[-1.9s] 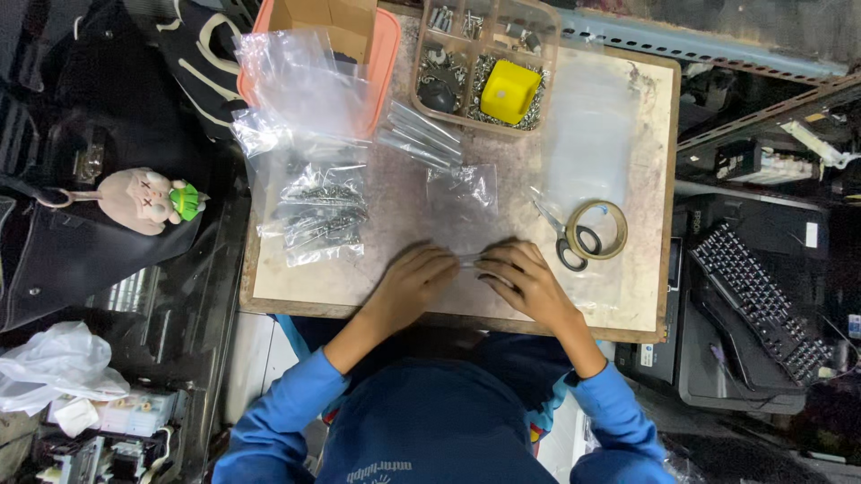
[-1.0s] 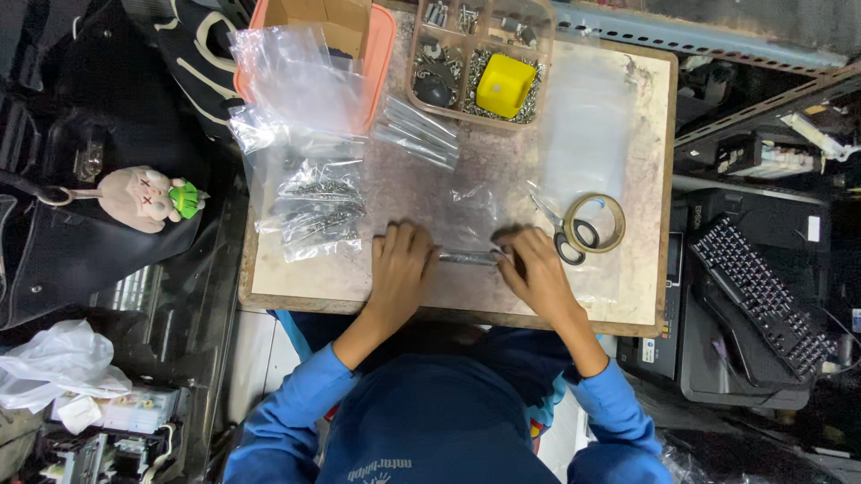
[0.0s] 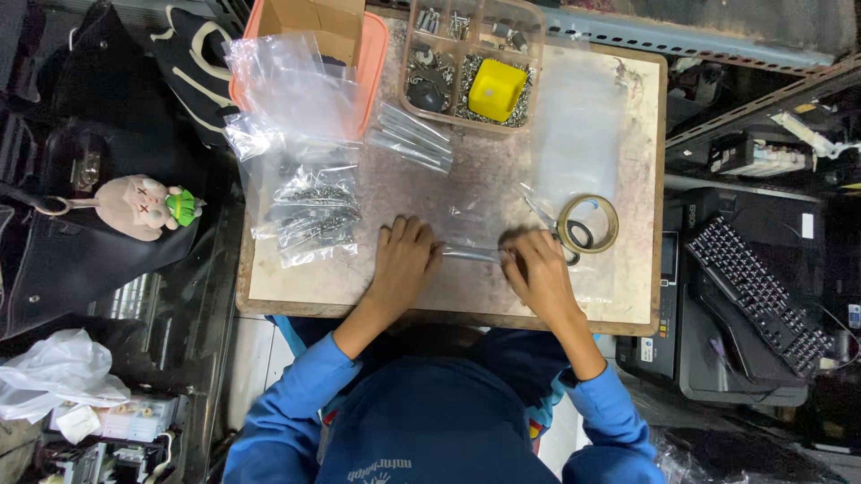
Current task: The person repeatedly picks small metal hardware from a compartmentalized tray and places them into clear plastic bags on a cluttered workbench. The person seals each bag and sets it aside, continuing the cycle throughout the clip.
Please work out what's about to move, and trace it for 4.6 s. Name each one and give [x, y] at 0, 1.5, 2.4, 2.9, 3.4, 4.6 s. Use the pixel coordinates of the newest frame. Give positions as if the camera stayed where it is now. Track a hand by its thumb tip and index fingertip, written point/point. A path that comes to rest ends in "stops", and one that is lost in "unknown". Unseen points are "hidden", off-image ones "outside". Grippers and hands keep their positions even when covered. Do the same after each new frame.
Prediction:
left hand: [442, 245]/[430, 243] [439, 258]/[452, 244] [447, 236]/[428, 231] [448, 239]/[453, 231] [450, 223]/[440, 208] [467, 237]/[472, 231]
right hand: [504, 255]/[507, 251] [494, 261]/[492, 246] [501, 242]/[514, 242] [498, 240]/[496, 233] [489, 245]/[491, 240] [477, 236]/[485, 236]

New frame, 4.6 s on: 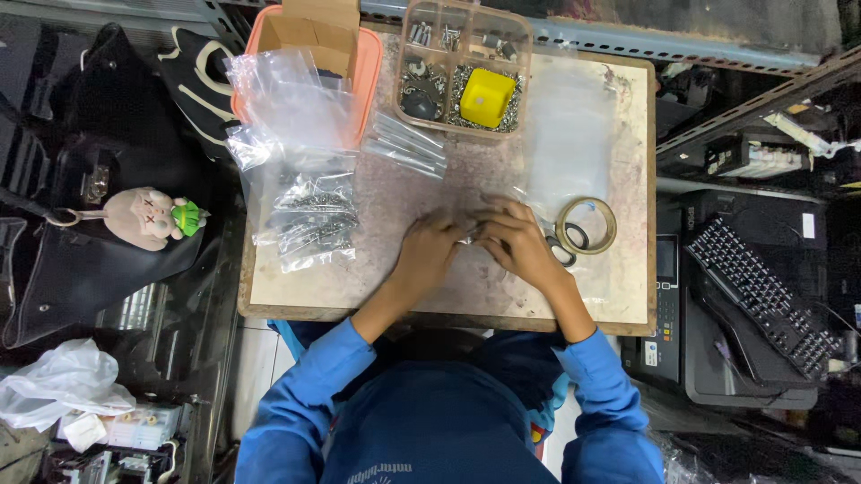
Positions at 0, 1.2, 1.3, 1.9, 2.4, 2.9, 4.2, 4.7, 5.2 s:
left hand: [463, 242]/[468, 236] [452, 250]/[461, 242] [452, 246]/[462, 241] [453, 248]/[463, 240] [454, 247]/[463, 239] [455, 246]/[463, 240] [464, 260]/[465, 256] stops
right hand: [472, 240]/[480, 240] [546, 132]/[539, 135] [547, 91]/[539, 86] [526, 88]/[526, 92] [530, 87]/[529, 93] [530, 79]/[527, 87] [488, 273]/[472, 249] [487, 269]/[472, 242] [485, 277]/[473, 246]

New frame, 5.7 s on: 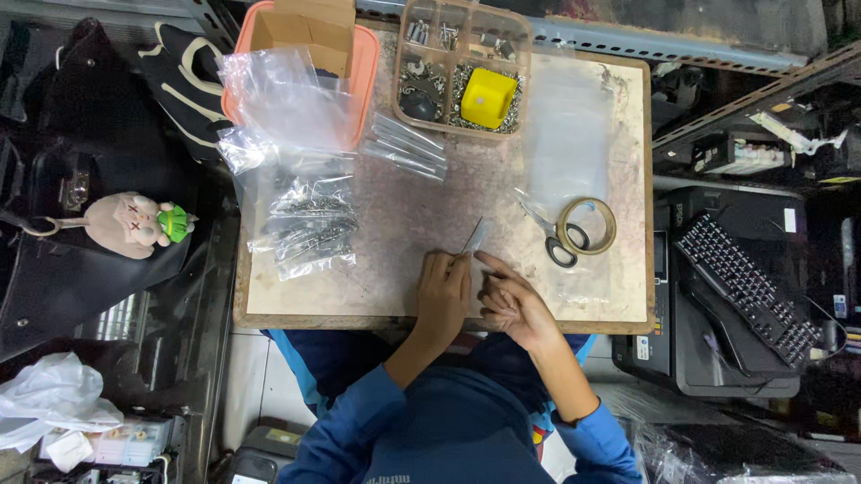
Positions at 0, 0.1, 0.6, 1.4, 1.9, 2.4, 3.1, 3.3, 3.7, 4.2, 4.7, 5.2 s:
clear plastic bag of small metal hardware: [472, 241] [472, 240] [475, 241] [482, 251] [453, 219] [414, 158] [401, 158] [401, 158] hidden hidden hidden hidden
clear plastic bag of small metal hardware: [312, 207] [312, 207] [312, 207] [312, 207] [312, 207] [312, 207] [312, 207] [320, 208] [334, 206] [362, 195] [465, 205] [476, 219]
left hand: [467, 264]/[470, 262] [468, 264]/[470, 263] [465, 265]/[473, 252] [471, 265]/[466, 258] [431, 225]/[432, 210] [293, 223]/[295, 226] [296, 208]/[287, 213] [291, 205]/[289, 218] [309, 207]/[305, 217] [350, 210]/[366, 199] [436, 226]/[436, 185] [445, 229]/[447, 192]
right hand: [491, 283]/[478, 252] [491, 282]/[478, 252] [505, 287]/[497, 255] [504, 254]/[490, 231] [473, 214]/[473, 203] [450, 167]/[435, 168] [406, 192]/[397, 181] [358, 174]/[367, 173] [361, 185]/[363, 182] [387, 205]/[403, 158] [476, 232]/[474, 217] [489, 249]/[487, 232]

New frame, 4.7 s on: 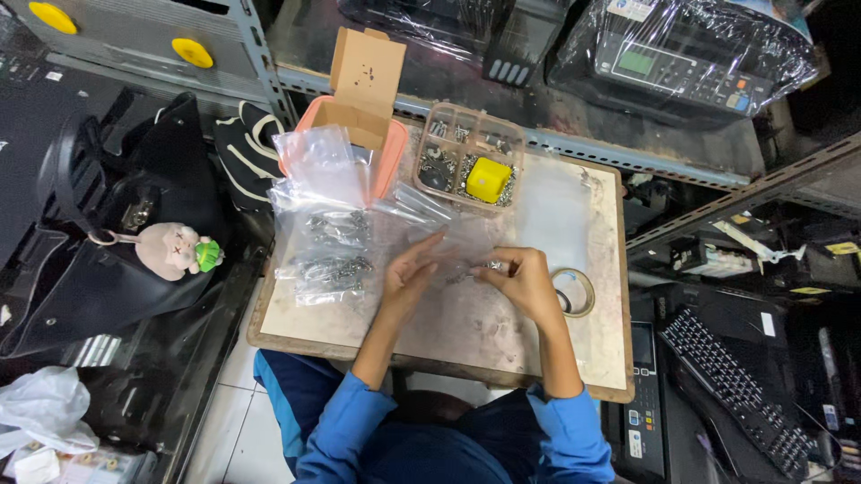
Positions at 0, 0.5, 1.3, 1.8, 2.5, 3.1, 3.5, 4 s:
clear plastic bag of small metal hardware: [464, 249] [473, 262] [469, 280] [472, 285] [467, 287] [468, 283] [469, 285] [470, 295]
left hand: [440, 260]/[443, 230] [446, 264]/[451, 236] [451, 270]/[460, 239] [444, 321]/[459, 305] [440, 302]/[445, 296] [447, 318]/[458, 311] [446, 317]/[449, 309] [449, 315]/[441, 312]
right hand: [472, 273]/[471, 260] [482, 288]/[481, 273] [483, 320]/[482, 307] [467, 327]/[466, 301] [479, 308]/[480, 307] [471, 316]/[466, 313] [481, 315]/[477, 312] [486, 317]/[482, 315]

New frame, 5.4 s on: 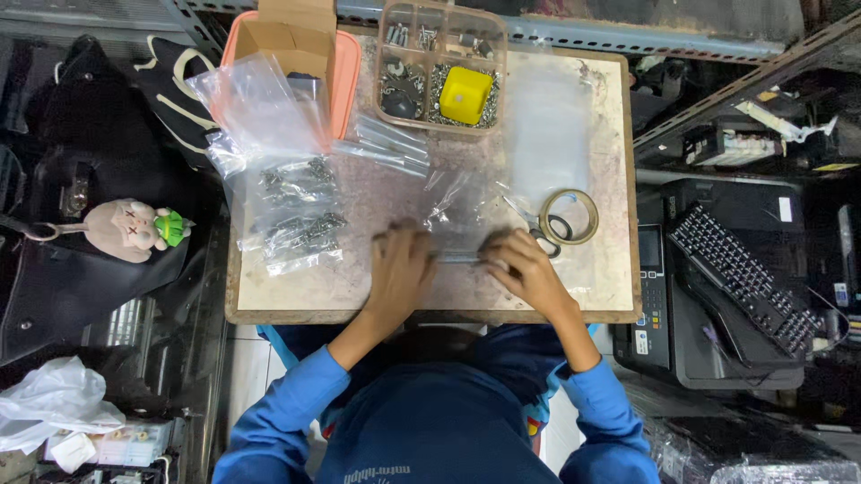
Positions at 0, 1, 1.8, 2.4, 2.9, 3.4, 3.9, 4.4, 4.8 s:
clear plastic bag of small metal hardware: [457, 227] [457, 242] [451, 246] [437, 249] [450, 244] [449, 250] [454, 247] stops
left hand: [437, 255]/[427, 239] [433, 268]/[436, 256] [425, 261]/[417, 249] [418, 239]/[428, 215] [423, 264]/[434, 257] [423, 266]/[420, 256] [433, 267]/[437, 256] [428, 248]/[422, 244] [433, 256]/[432, 244]
right hand: [476, 264]/[481, 261] [482, 265]/[481, 255] [474, 263]/[473, 253] [437, 263]/[427, 265] [471, 261]/[466, 259] [480, 258]/[479, 247] [476, 261]/[474, 255] [477, 245]/[477, 239] [468, 249]/[471, 240]

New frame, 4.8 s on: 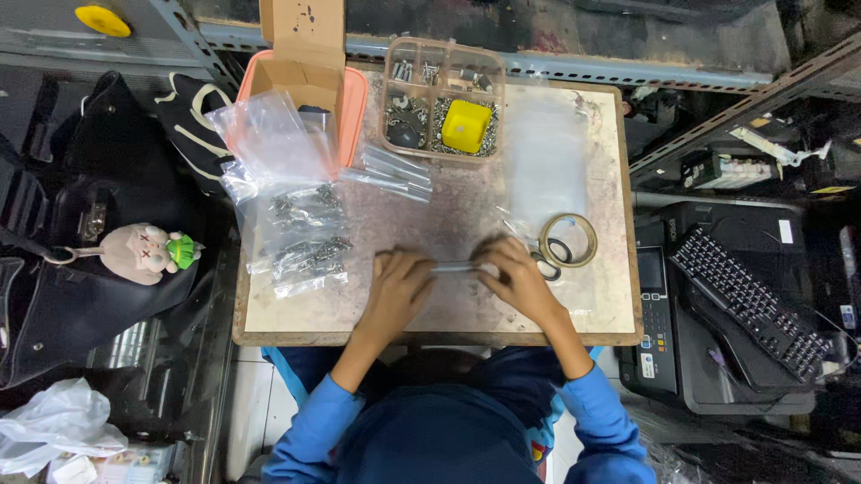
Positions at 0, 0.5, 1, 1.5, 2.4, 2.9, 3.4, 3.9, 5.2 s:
clear plastic bag of small metal hardware: [453, 266] [449, 263] [452, 260] [452, 264] [450, 253] [449, 250] [448, 251] [445, 251] [447, 264]
left hand: [435, 279]/[435, 268] [424, 269]/[420, 263] [435, 264]/[436, 245] [439, 267]/[438, 259] [432, 264]/[440, 259] [434, 262]/[438, 260] [434, 261]/[439, 259] [432, 261]/[439, 262] [443, 272]/[445, 275]
right hand: [469, 273]/[472, 264] [474, 261]/[473, 260] [465, 267]/[466, 261] [463, 268]/[466, 266] [470, 173]/[462, 168] [427, 36]/[433, 21] [420, 38]/[426, 30] outside [452, 260]/[447, 258]

